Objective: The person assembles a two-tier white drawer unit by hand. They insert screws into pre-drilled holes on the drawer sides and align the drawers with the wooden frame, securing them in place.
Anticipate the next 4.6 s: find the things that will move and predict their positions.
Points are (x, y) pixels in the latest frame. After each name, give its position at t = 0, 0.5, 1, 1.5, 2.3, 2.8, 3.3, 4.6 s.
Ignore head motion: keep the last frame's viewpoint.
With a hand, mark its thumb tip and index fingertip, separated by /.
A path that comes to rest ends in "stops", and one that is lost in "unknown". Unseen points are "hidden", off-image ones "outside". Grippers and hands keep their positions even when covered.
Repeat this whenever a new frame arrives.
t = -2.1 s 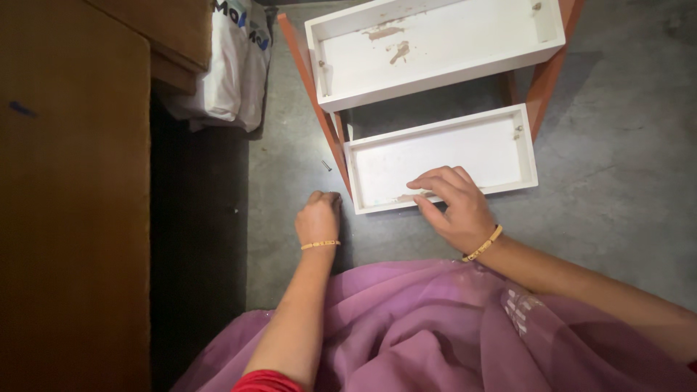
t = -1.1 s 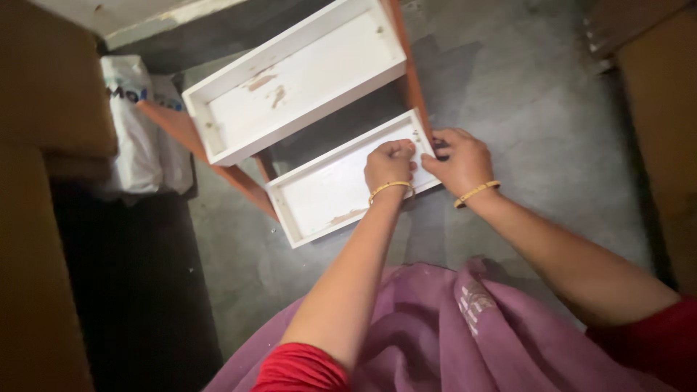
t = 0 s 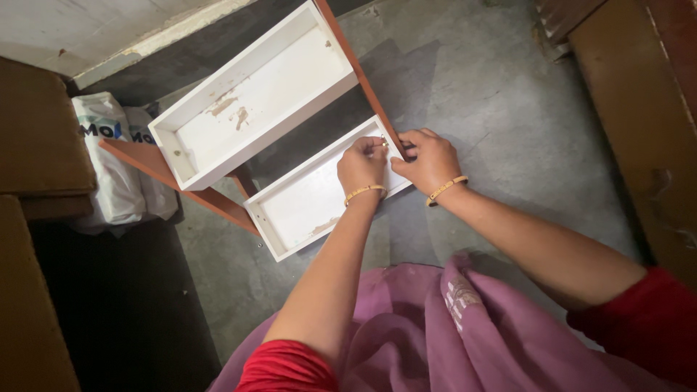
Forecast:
left hand: (382, 147)/(380, 144) (384, 155)/(374, 143) (386, 160)/(376, 140) (387, 161)/(378, 141) (390, 162)/(382, 150) (389, 164)/(383, 149) (391, 166)/(383, 144) (387, 145)/(382, 144)

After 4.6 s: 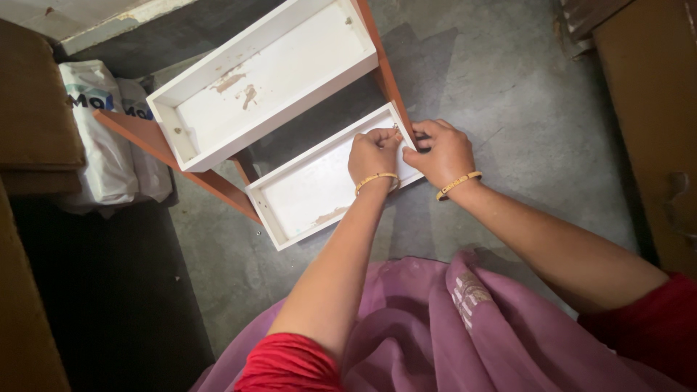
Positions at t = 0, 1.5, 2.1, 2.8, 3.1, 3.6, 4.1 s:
metal screw: (258, 232) hidden hidden (244, 219) (247, 219) (242, 215) (240, 210)
left hand: (399, 137)/(393, 136) (300, 207)/(300, 200) (254, 213)/(246, 214) (245, 221)/(243, 211) (246, 226)/(245, 215) (243, 218)/(242, 209) (243, 215)/(239, 204)
right hand: (406, 151)/(409, 129) (336, 198)/(327, 187) (318, 229)/(312, 224) (341, 228)/(323, 225) stops

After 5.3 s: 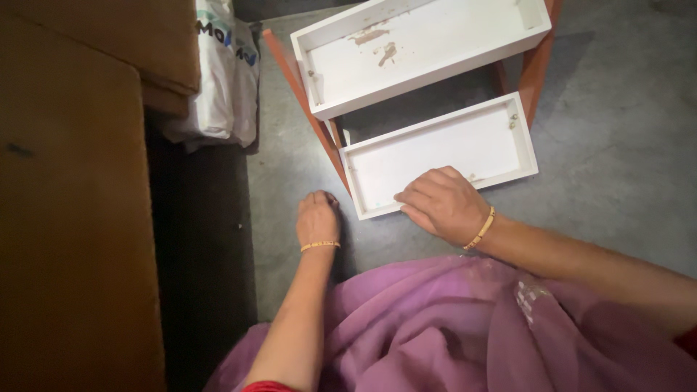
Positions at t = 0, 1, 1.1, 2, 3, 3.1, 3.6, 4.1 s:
white rectangular tray: (438, 157) (361, 226) (361, 226) (408, 154) (419, 145) stops
small metal nut: hidden (307, 116) (293, 108) (348, 147) stops
left hand: (336, 200)/(328, 200) (298, 128)/(290, 119) (289, 120)/(282, 114) (328, 166)/(307, 151) (341, 165)/(325, 149) (342, 165)/(324, 147) (344, 181)/(322, 146) (350, 183)/(324, 148)
right hand: (407, 211)/(401, 200) (308, 103)/(313, 111) (306, 102)/(308, 111) (353, 140)/(353, 139) (346, 151)/(344, 145) stops

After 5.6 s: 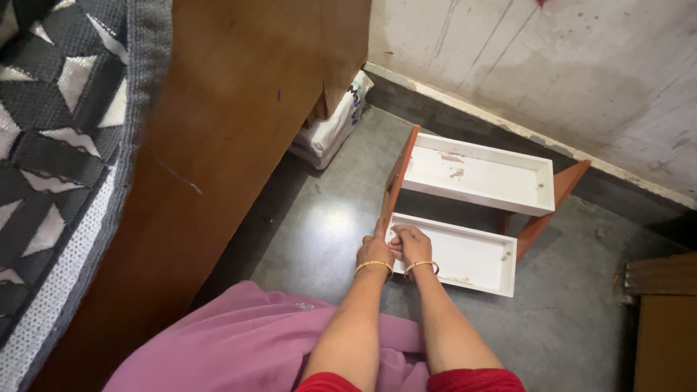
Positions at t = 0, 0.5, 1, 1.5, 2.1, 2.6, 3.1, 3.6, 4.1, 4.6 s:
white rectangular tray: (452, 255) (452, 255) (450, 255) (447, 254) (441, 254) stops
small metal nut: (393, 229) (392, 229) (390, 233) (388, 226) (385, 227) stops
right hand: (401, 228)/(393, 229) (399, 235)/(392, 229) (398, 236)/(391, 232) (394, 237)/(389, 225) (387, 239)/(385, 227) stops

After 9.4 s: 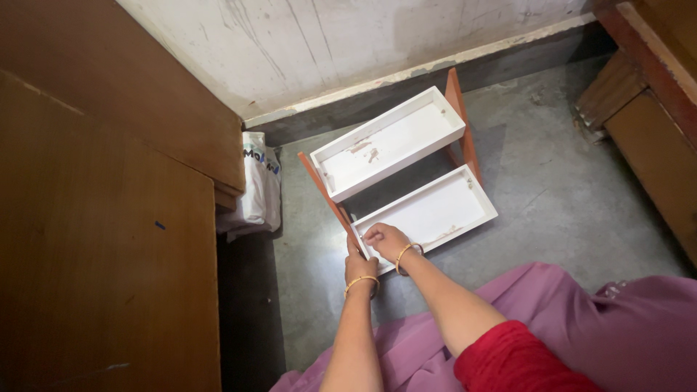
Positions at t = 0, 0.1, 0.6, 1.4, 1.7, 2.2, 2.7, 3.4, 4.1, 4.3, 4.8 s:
right hand: (375, 243)/(367, 238) (375, 243)/(365, 234) (364, 238)/(361, 233) stops

